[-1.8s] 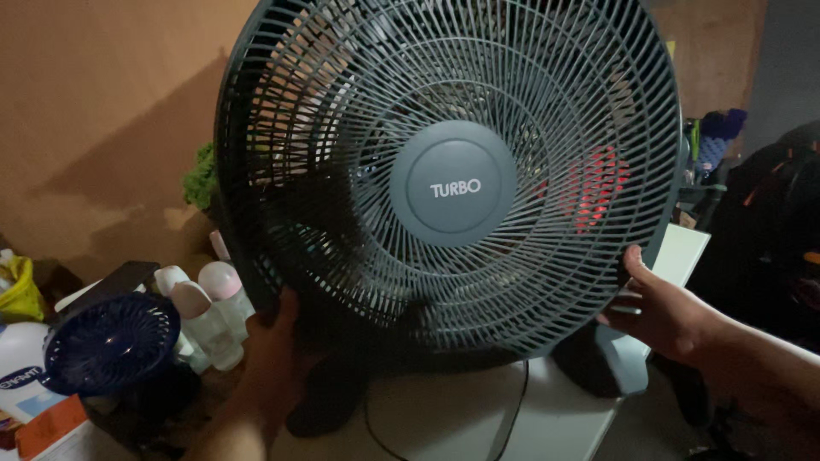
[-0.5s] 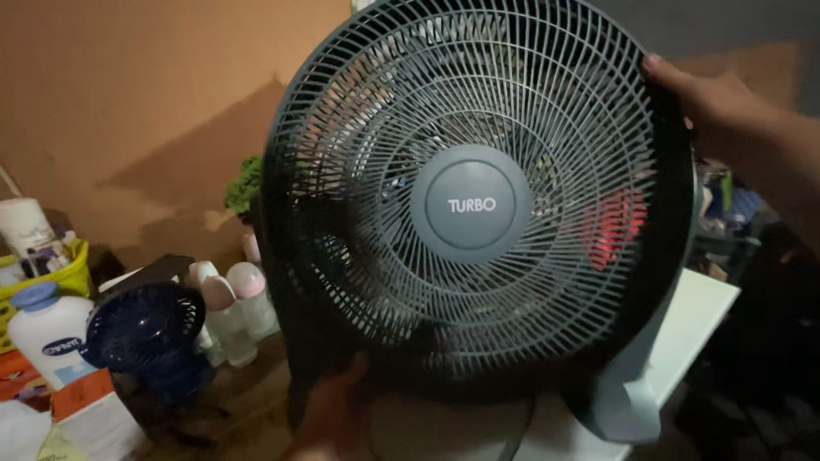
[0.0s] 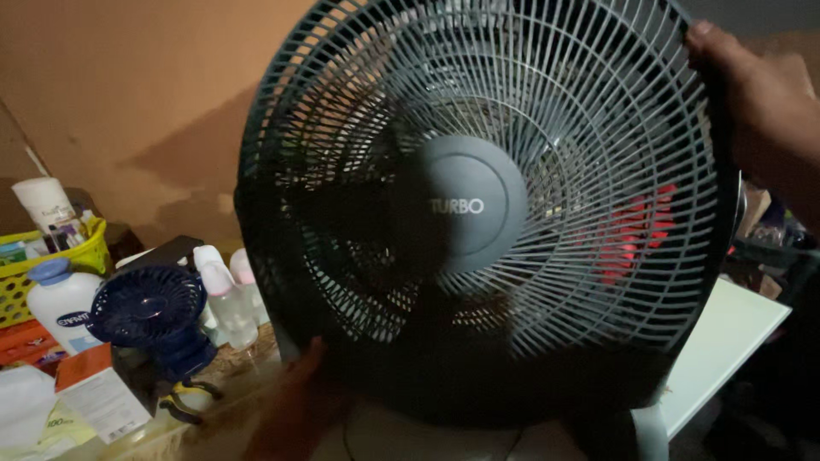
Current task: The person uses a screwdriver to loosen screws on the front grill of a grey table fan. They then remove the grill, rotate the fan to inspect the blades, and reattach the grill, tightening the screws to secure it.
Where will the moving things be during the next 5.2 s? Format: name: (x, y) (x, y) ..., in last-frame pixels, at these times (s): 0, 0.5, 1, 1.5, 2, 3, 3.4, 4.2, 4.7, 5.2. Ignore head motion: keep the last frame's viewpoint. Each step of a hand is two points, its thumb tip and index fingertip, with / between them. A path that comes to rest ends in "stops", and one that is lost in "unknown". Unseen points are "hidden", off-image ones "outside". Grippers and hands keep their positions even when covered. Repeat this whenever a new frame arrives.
large grey Turbo table fan: (461, 210) (462, 213) (469, 227) (468, 219) (472, 212) (482, 232) (478, 250) (459, 285) (445, 276) (471, 286)
left hand: (326, 368)/(335, 339) (296, 336)/(331, 337) (248, 266)/(258, 274) (244, 265)/(261, 268) (255, 291)/(263, 292) (275, 356)/(310, 354) (273, 346)/(304, 362) (232, 288)/(271, 318) (198, 269)/(248, 310) (201, 262)/(224, 322)
right hand: (701, 37)/(681, 58) (692, 50)/(669, 56) (683, 87)/(675, 95) (681, 85)/(678, 84) (684, 73)/(682, 81) (718, 169)/(721, 181) (743, 310)/(729, 306) (773, 319)/(761, 346) (750, 297)/(753, 295) (784, 361)/(755, 310)

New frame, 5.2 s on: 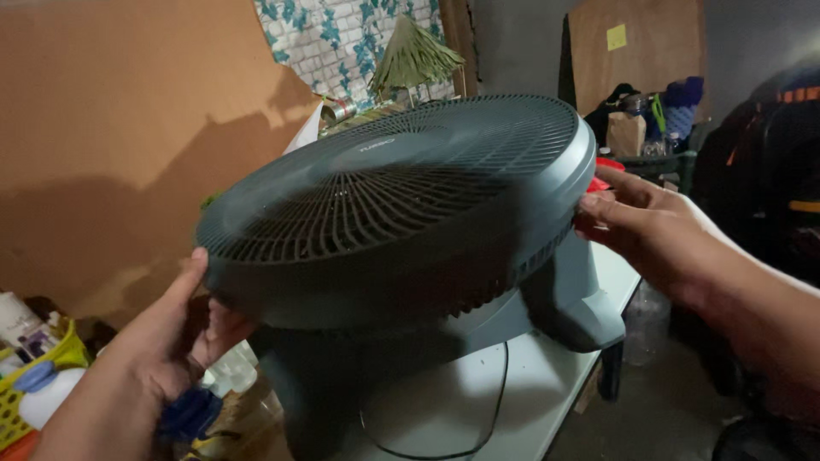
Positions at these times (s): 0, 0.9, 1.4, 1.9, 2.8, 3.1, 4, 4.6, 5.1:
large grey Turbo table fan: (404, 211) (406, 219) (405, 221) (362, 240) (373, 226) (372, 226) (398, 228) stops
stubby yellow and blue screwdriver: hidden hidden hidden hidden hidden hidden outside outside (408, 404)
left hand: (195, 257)/(227, 300) (206, 289)/(241, 311) (185, 260)/(210, 273) (144, 350)/(158, 370) (222, 362)/(285, 372) (243, 358)/(288, 378) outside outside outside/(353, 427)
right hand: (590, 191)/(586, 174) (622, 164)/(605, 181) (601, 147)/(592, 161) (546, 205)/(535, 207) (534, 225)/(513, 216) (530, 214)/(518, 202) outside outside (426, 380)/(390, 382)

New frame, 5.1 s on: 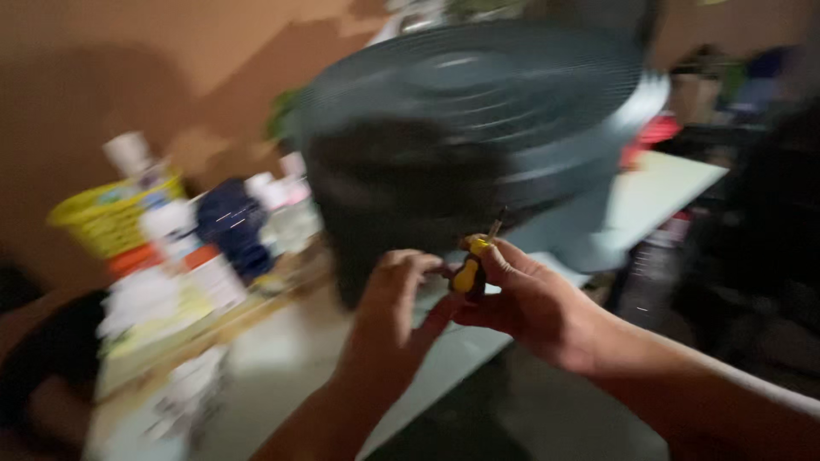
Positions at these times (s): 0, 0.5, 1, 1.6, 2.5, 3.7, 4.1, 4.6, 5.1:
large grey Turbo table fan: (471, 128) (471, 128) (465, 163) (482, 142) (511, 131) (493, 114) (488, 112) (479, 119) (476, 117)
stubby yellow and blue screwdriver: (474, 264) (685, 209) (636, 188) (599, 184) (606, 189) (608, 159) (594, 143) (599, 139) (613, 144)
left hand: (451, 296)/(434, 263) (669, 241)/(645, 244) (584, 171)/(568, 223) (560, 169)/(554, 202) (628, 188)/(646, 120) (603, 147)/(613, 90) (584, 124)/(598, 72) (589, 111)/(595, 62) (589, 118)/(597, 67)
right hand: (494, 244)/(461, 249) (689, 209)/(673, 211) (642, 198)/(632, 190) (610, 192)/(592, 183) (625, 188)/(601, 188) (610, 165)/(595, 159) (597, 148)/(584, 147) (600, 131)/(592, 142) (601, 149)/(598, 151)

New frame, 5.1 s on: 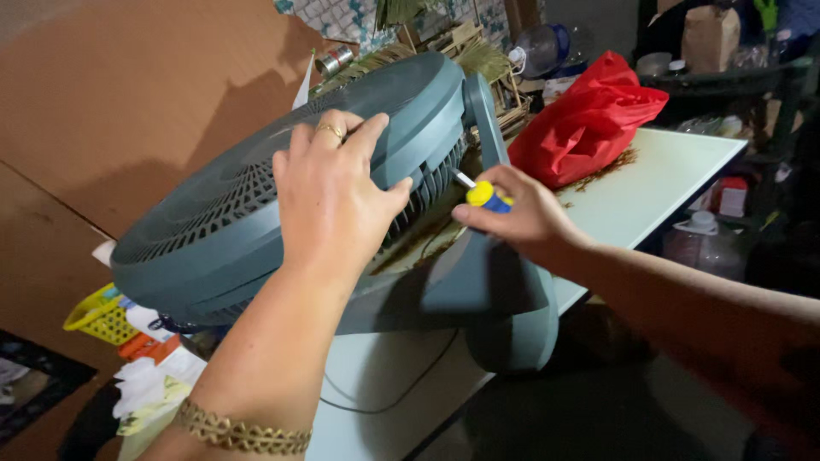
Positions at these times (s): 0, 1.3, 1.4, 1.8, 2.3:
large grey Turbo table fan: (307, 199) (332, 175) (330, 177) (323, 183) (314, 190)
stubby yellow and blue screwdriver: (483, 196) (445, 178) (445, 170) (448, 165) (444, 183)
left hand: (403, 187)/(381, 123) (393, 146)/(377, 85) (397, 145)/(382, 87) stops
right hand: (458, 211)/(474, 205) (425, 179)/(439, 178) (427, 175)/(445, 172) (427, 173)/(455, 160) (434, 154)/(447, 177)

